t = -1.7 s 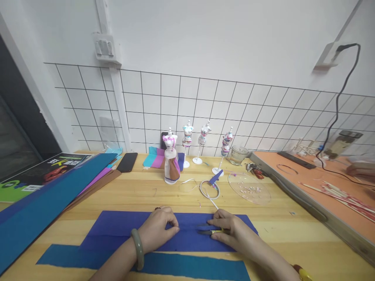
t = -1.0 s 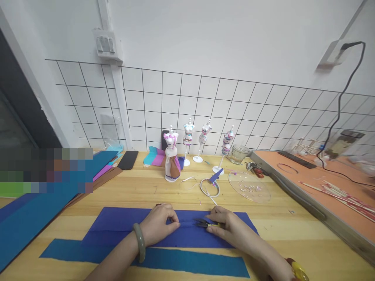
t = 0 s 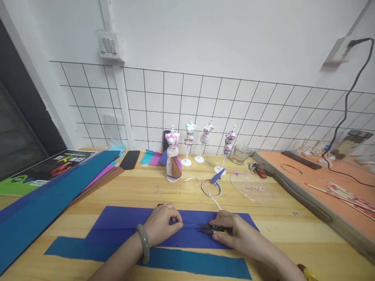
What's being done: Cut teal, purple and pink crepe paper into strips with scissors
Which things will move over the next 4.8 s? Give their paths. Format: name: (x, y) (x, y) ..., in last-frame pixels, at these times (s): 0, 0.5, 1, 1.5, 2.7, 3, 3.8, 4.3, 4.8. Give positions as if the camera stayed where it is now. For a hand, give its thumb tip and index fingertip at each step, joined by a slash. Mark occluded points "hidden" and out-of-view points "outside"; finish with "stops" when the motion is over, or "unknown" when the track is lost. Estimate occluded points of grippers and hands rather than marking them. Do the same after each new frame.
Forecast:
black and yellow thread snips: (213, 229) (214, 232) (205, 230) (203, 229) (201, 228) (201, 228) (200, 227) (198, 229) (194, 230)
right hand: (213, 236)/(207, 232) (214, 237)/(209, 235) (206, 236)/(199, 230) (204, 233)/(199, 228) (202, 232)/(198, 230) (202, 231)/(198, 230) (202, 230)/(200, 232) (200, 232)/(196, 231) (195, 233)/(191, 230)

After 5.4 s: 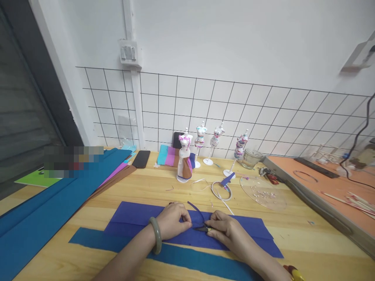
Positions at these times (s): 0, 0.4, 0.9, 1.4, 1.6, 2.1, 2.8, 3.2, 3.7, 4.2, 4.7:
black and yellow thread snips: (205, 228) (205, 228) (203, 229) (201, 229) (202, 228) (202, 228) (196, 230) stops
dark purple crepe paper sheet: (193, 232) (192, 232) (191, 232) (191, 232) (190, 231) (189, 229) (187, 228) stops
left hand: (190, 225)/(192, 228) (187, 225)/(190, 227) (187, 224)/(190, 228) (187, 224)/(189, 228) (184, 226)/(186, 226) (177, 230)/(177, 228) stops
right hand: (207, 231)/(205, 232) (207, 230)/(206, 234) (204, 231)/(203, 234) (204, 230)/(202, 233) (204, 230)/(203, 234) (204, 229)/(205, 236) (198, 232)/(197, 234) (202, 234)/(199, 233) (200, 233)/(196, 231) stops

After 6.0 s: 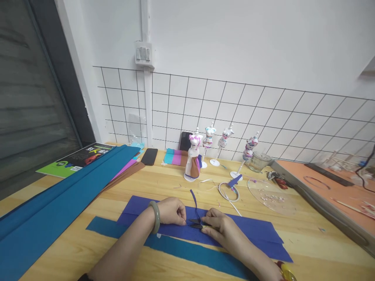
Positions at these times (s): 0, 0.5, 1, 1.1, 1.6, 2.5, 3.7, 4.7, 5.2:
black and yellow thread snips: (200, 225) (199, 224) (199, 225) (199, 225) (194, 224) (192, 224) (190, 223) (186, 223) (186, 223)
left hand: (185, 225)/(184, 223) (184, 226)/(184, 223) (174, 224)/(174, 223) (175, 224)/(174, 223) (175, 225)/(175, 224) (174, 224)/(175, 223) stops
right hand: (202, 228)/(201, 231) (202, 227)/(202, 232) (202, 227)/(203, 233) (202, 228)/(203, 234) (197, 227)/(197, 231) (193, 226)/(195, 231) (191, 228)/(190, 229) (186, 226)/(186, 230) (187, 226)/(188, 231)

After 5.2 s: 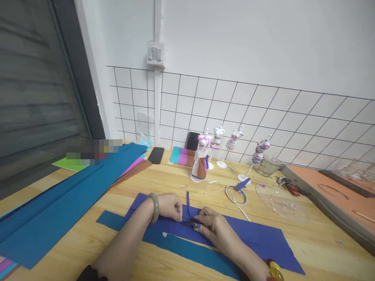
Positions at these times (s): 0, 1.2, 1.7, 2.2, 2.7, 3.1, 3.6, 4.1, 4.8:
black and yellow thread snips: (193, 223) (216, 231) (232, 234) (216, 233) (205, 227) (201, 228) (197, 228) stops
dark purple crepe paper sheet: (193, 230) (200, 228) (209, 230) (208, 231) (202, 231) (199, 232) (196, 233) (196, 236) (197, 236)
left hand: (180, 221)/(181, 221) (187, 225)/(188, 223) (194, 238)/(197, 228) (189, 225)/(189, 227) (181, 225)/(181, 223) (182, 224)/(181, 223) (182, 224)/(181, 223) (182, 223)/(181, 223) (180, 226)/(181, 223)
right hand: (194, 226)/(195, 231) (217, 235)/(214, 235) (235, 240)/(230, 236) (219, 237)/(214, 235) (208, 234)/(203, 231) (202, 231)/(197, 229) (198, 229)/(198, 236) stops

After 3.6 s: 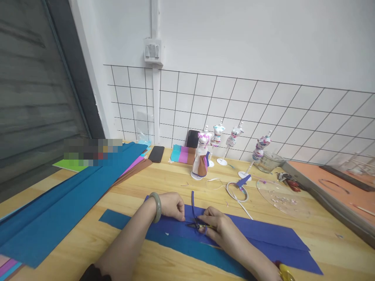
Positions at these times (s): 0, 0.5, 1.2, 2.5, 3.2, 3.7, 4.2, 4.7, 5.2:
black and yellow thread snips: (198, 225) (196, 225) (197, 224) (195, 225) (188, 224) (187, 224) (186, 223) (186, 221) hidden
dark purple crepe paper sheet: (198, 229) (198, 232) (199, 233) (197, 233) (227, 231) (227, 231) (228, 231) (228, 230) (212, 230)
left hand: (184, 221)/(182, 221) (184, 221)/(182, 220) (181, 223)/(182, 220) (174, 220)/(175, 219) (174, 219)/(175, 218) (175, 218)/(175, 218) (174, 217)/(175, 218) (174, 218)/(175, 218) (177, 217)/(174, 216)
right hand: (200, 226)/(199, 232) (199, 225)/(199, 233) (199, 224)/(198, 232) (198, 226)/(195, 229) (188, 224)/(186, 226) (188, 225)/(187, 227) (188, 224)/(187, 227) (189, 223)/(188, 228) (223, 223)/(221, 231)

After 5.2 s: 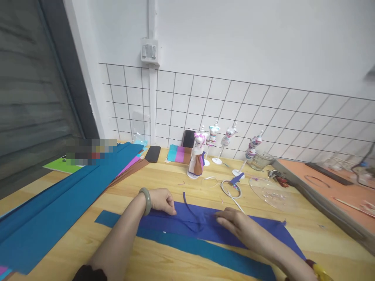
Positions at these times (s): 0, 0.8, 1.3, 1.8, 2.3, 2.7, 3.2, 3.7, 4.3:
black and yellow thread snips: hidden hidden (341, 228) (292, 237) (229, 231) (224, 228) (215, 223) (211, 224) (209, 224)
dark purple crepe paper sheet: (208, 226) (210, 224) (234, 224) (245, 229) (258, 227) (258, 226) (258, 228) (259, 231) (259, 232)
left hand: (175, 215)/(171, 215) (175, 205)/(172, 202) (194, 205)/(196, 206) (211, 228)/(211, 226) (205, 218)/(206, 224) (205, 220)/(206, 225) (198, 221)/(199, 223) (195, 219)/(197, 224) (195, 219)/(197, 224)

